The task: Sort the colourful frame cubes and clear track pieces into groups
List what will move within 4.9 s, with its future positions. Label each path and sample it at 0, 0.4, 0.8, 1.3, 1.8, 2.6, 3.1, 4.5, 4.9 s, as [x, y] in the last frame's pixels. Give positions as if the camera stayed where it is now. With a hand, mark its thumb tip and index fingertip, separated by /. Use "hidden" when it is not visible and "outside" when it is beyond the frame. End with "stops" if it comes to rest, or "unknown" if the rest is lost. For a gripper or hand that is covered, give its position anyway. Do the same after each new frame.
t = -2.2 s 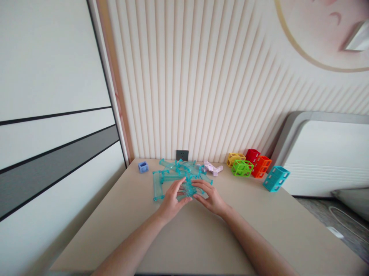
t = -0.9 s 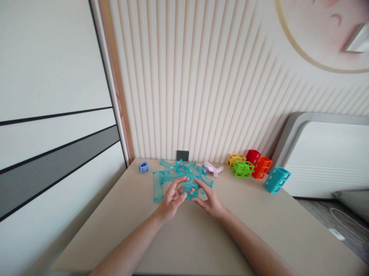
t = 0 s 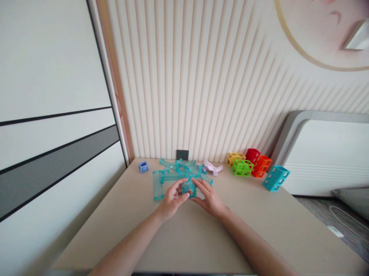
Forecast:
small clear teal square piece: [189, 189] [188, 189] [188, 191] [188, 193] [219, 184] [236, 186] [244, 187] [246, 184] [246, 184]
left hand: [189, 194]/[188, 181] [188, 192]/[187, 181] [189, 194]/[187, 180] [191, 197]/[189, 182] [187, 190]/[187, 182] [190, 194]/[191, 189] [190, 195]/[192, 190] [192, 201]/[194, 193] [183, 188]/[187, 187]
right hand: [192, 198]/[192, 179] [191, 199]/[191, 179] [191, 199]/[186, 186] [190, 201]/[184, 188] [220, 190]/[217, 176] [232, 186]/[233, 177] [240, 185]/[244, 179] [245, 187]/[247, 178] [245, 187]/[248, 177]

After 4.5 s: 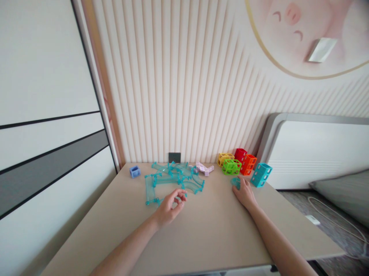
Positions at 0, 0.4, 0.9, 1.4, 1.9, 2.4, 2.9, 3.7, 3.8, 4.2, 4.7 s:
short blue frame cube: [135, 172] [135, 172] [137, 171] [137, 175] [140, 173] [137, 169] [144, 170] [157, 172] [165, 175] [177, 188] [183, 194]
left hand: [184, 203]/[186, 194] [175, 190]/[179, 188] [133, 177]/[137, 167] [135, 178]/[136, 175] [139, 176]/[138, 176] [138, 173]/[137, 172] unknown
right hand: [235, 185]/[236, 176] [235, 185]/[237, 175] [226, 188]/[224, 177] [226, 189]/[224, 179] [226, 189]/[223, 180] [226, 189]/[223, 182] [226, 190]/[223, 182] [224, 188]/[221, 181] [223, 188]/[218, 182] [201, 198]/[198, 188] [184, 199]/[183, 190]

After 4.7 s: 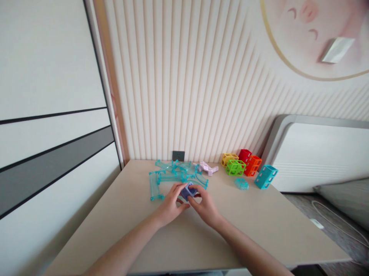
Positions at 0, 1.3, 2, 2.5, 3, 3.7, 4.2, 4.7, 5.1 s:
short blue frame cube: [188, 192] [271, 192] [276, 197] stops
pink and white twist puzzle: [208, 169] [208, 169] [208, 169] [208, 169] [204, 169] [200, 175] [199, 179] stops
clear teal straight track: [178, 196] [178, 196] [178, 196] [178, 196] [179, 193] [170, 198] [162, 203] stops
clear teal straight track: [155, 186] [155, 186] [155, 186] [155, 186] [155, 186] [145, 186] [138, 190] stops
clear teal curved track: [195, 185] [195, 185] [195, 185] [195, 185] [195, 185] [189, 191] [183, 196] stops
clear teal curved track: [200, 181] [200, 181] [200, 181] [200, 181] [200, 181] [198, 189] [197, 194] hidden hidden
left hand: [187, 203]/[189, 186] [188, 207]/[191, 208] [189, 208]/[191, 211] [181, 185]/[182, 177] [176, 190]/[176, 179] [169, 185]/[168, 179] [167, 185]/[168, 181] [169, 188]/[172, 183] [168, 189]/[172, 183]
right hand: [188, 197]/[187, 189] [269, 193]/[267, 190] [272, 197]/[274, 193] [218, 176]/[216, 169] [206, 174]/[205, 169] [202, 180]/[200, 174] [200, 185]/[198, 177] [183, 208]/[178, 198] [189, 201]/[187, 202]

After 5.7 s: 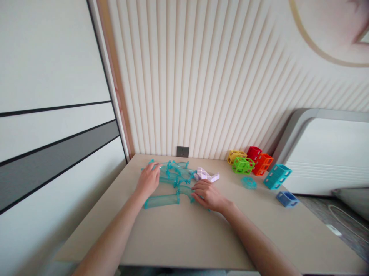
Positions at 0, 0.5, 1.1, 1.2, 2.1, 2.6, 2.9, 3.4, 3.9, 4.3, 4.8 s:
clear teal straight track: [162, 201] [162, 201] [161, 203] [162, 203] [163, 204] [165, 204] [167, 202] [169, 199] [173, 199] stops
clear teal straight track: [168, 180] [168, 180] [168, 180] [168, 180] [168, 180] [164, 182] [165, 183] [167, 184] [167, 184] [165, 181] [161, 175]
clear teal straight track: [142, 182] [142, 190] [142, 191] [142, 191] [143, 189] [144, 180] stops
left hand: [158, 171]/[162, 165] [145, 175]/[148, 166] [145, 176]/[150, 169] [145, 176]/[150, 168] [148, 172]/[153, 165] [165, 186]/[170, 178] [164, 185]/[169, 179] [164, 186]/[167, 181] [164, 186]/[168, 182] [165, 184]/[169, 179] [163, 174]/[161, 172]
right hand: [192, 196]/[193, 197] [178, 211]/[172, 204] [177, 210]/[173, 202] [177, 209]/[173, 203] [181, 208]/[175, 202] [187, 202]/[175, 199] [188, 199]/[177, 197] [189, 193]/[180, 194] [192, 189]/[184, 192] stops

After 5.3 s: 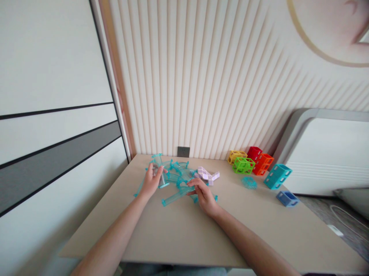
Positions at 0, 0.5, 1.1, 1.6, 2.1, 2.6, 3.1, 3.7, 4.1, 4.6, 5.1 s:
clear teal straight track: [178, 195] [181, 190] [191, 174] [180, 180] [177, 181] [182, 176] [183, 174] [186, 174] [187, 173] stops
clear teal straight track: [160, 170] [163, 170] [171, 174] [175, 178] [175, 180] [180, 177] [182, 176] [185, 176] [186, 176] [187, 176] [189, 175]
left hand: [164, 166]/[159, 169] [166, 167]/[163, 164] [176, 178]/[173, 168] [178, 179]/[176, 173] [177, 177]/[175, 175] [181, 181]/[180, 175] [180, 179]/[180, 177] [172, 172]/[171, 165] [173, 172]/[172, 166] [171, 171]/[171, 166] [173, 173]/[173, 167]
right hand: [197, 186]/[189, 187] [200, 181]/[193, 181] [210, 173]/[205, 172] [194, 187]/[189, 185] [189, 191]/[185, 182] [192, 187]/[189, 179] [192, 186]/[191, 176] [199, 180]/[197, 172] [201, 180]/[201, 169] [202, 178]/[202, 167] [206, 174]/[204, 166]

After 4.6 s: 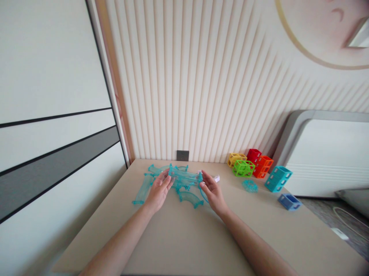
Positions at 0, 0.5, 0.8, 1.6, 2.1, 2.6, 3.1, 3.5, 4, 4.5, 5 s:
clear teal straight track: [186, 177] [189, 176] [189, 176] [190, 176] [189, 177] [193, 172] [207, 155] [211, 158] [211, 162] stops
clear teal straight track: [186, 180] [189, 179] [189, 179] [190, 179] [189, 180] [193, 174] [207, 157] [211, 160] [211, 164] stops
left hand: [170, 176]/[170, 170] [172, 178]/[172, 172] [172, 178]/[172, 172] [172, 178]/[172, 171] [173, 180]/[173, 173] [180, 175]/[178, 169] [199, 155]/[197, 153] [204, 159]/[202, 156] [204, 166]/[203, 161] [204, 166]/[202, 165] [201, 165]/[201, 165]
right hand: [201, 183]/[201, 170] [205, 179]/[204, 170] [205, 179]/[204, 170] [205, 180]/[205, 170] [205, 180]/[204, 170] [209, 174]/[206, 167] [219, 157]/[215, 158] [222, 160]/[219, 163] [221, 164]/[219, 169] stops

